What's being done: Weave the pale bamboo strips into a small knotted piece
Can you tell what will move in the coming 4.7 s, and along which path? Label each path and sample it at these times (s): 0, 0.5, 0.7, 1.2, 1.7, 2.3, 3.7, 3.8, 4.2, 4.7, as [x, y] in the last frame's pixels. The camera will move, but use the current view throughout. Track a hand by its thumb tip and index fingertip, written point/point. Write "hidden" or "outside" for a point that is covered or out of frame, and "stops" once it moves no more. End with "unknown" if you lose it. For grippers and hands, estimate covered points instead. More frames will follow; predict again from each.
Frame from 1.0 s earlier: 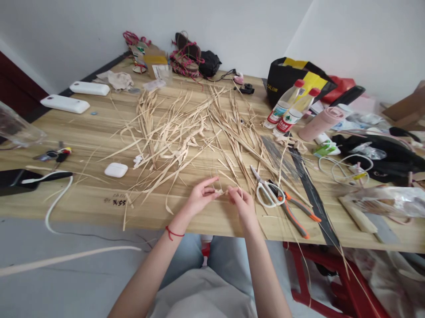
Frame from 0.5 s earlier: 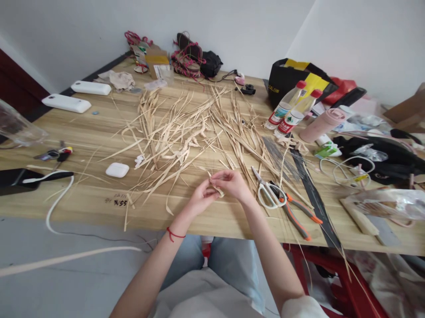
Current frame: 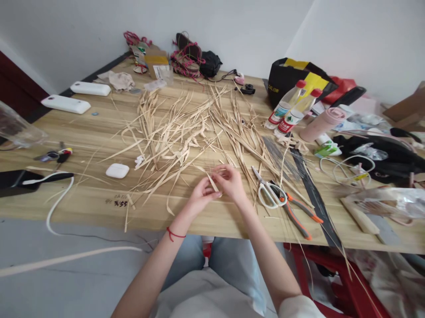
left hand: [222, 194]/[218, 177] [219, 190]/[216, 184] [218, 188]/[217, 182] [226, 200]/[219, 180] [224, 192]/[216, 179] [205, 177]/[214, 182] [214, 183]/[211, 182] [215, 183]/[212, 183] [213, 181]/[210, 184] [211, 180]/[209, 183]
right hand: [214, 175]/[214, 171] [219, 175]/[218, 172] [221, 178]/[219, 172] [218, 179]/[216, 176] [218, 178]/[214, 175] [214, 191]/[213, 184] [217, 183]/[215, 195] [214, 188]/[213, 197] [212, 187]/[211, 196] [214, 193]/[210, 196]

